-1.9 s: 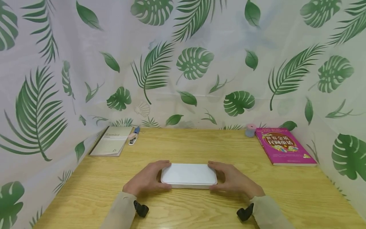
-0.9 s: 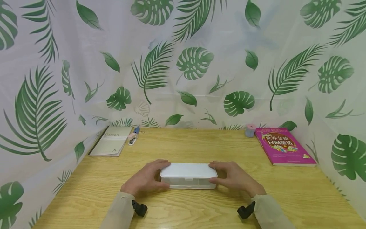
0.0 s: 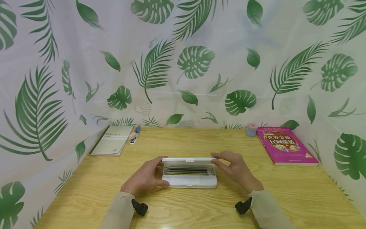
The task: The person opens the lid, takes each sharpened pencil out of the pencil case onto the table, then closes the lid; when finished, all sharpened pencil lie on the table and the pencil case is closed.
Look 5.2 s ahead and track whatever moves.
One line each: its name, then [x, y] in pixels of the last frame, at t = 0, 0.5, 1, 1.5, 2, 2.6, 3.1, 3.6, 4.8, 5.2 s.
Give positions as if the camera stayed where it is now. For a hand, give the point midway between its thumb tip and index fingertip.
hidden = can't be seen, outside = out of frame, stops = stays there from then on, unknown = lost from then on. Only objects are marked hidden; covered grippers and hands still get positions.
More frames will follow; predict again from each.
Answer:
white plastic pencil case: [189, 174] [190, 171] [190, 169] [190, 167] [190, 166] [188, 166] stops
right hand: [215, 155] [216, 150] [215, 148] [215, 145] [215, 146] [213, 145] [212, 146] [212, 146] [211, 165] [210, 166]

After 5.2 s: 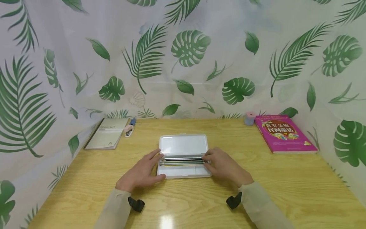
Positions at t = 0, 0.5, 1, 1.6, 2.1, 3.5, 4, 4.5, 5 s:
teal pencil: hidden [182, 161] [183, 162] [184, 162] [187, 163] [251, 147] stops
right hand: [207, 158] [206, 159] [207, 159] [209, 159] [212, 158] [267, 153] [266, 155] [265, 151] [225, 151]

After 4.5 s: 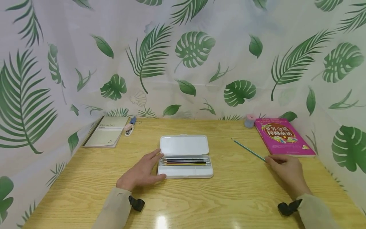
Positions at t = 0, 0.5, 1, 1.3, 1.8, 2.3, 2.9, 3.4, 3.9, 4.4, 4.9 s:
yellow pencil: [185, 165] [185, 165] [185, 165] [185, 165] [185, 165] [185, 164] [189, 159] [220, 151] [250, 152] stops
right hand: [264, 154] [226, 152] [208, 160] [206, 160] [207, 161] [208, 161] [214, 159] [240, 155] [265, 157] [267, 161] [266, 162]

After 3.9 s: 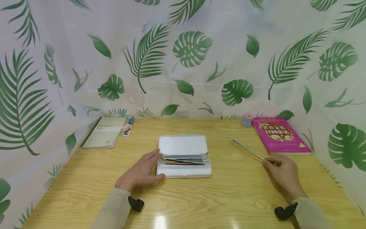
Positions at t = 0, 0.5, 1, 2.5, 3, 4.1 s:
right hand: [263, 156] [264, 159] [264, 161] [229, 154] [216, 154] [205, 159]

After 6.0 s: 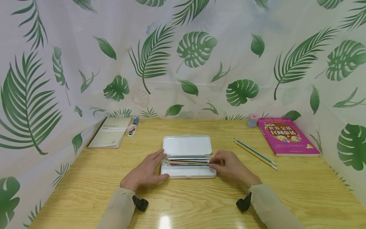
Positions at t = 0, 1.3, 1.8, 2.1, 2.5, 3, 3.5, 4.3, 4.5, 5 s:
black pencil: [189, 165] [229, 151] [256, 156] [257, 158] stops
right hand: [213, 161] [249, 157] [272, 161] [271, 163] [271, 166] [271, 166] [271, 164] [232, 155] [225, 154] [212, 155]

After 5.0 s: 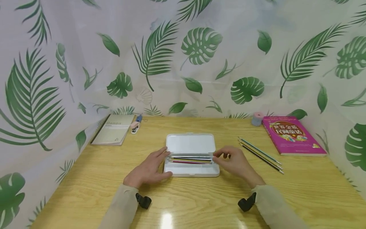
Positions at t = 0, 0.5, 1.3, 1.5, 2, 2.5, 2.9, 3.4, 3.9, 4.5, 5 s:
yellow pencil: [191, 160] [191, 160] [190, 162] [190, 163] [192, 161] [191, 160] [191, 159] [193, 160] [202, 154] [235, 153] [255, 156]
right hand: [216, 154] [213, 158] [213, 159] [213, 159] [214, 160] [216, 158] [215, 159] [218, 158] [225, 155] [256, 159] [273, 162]

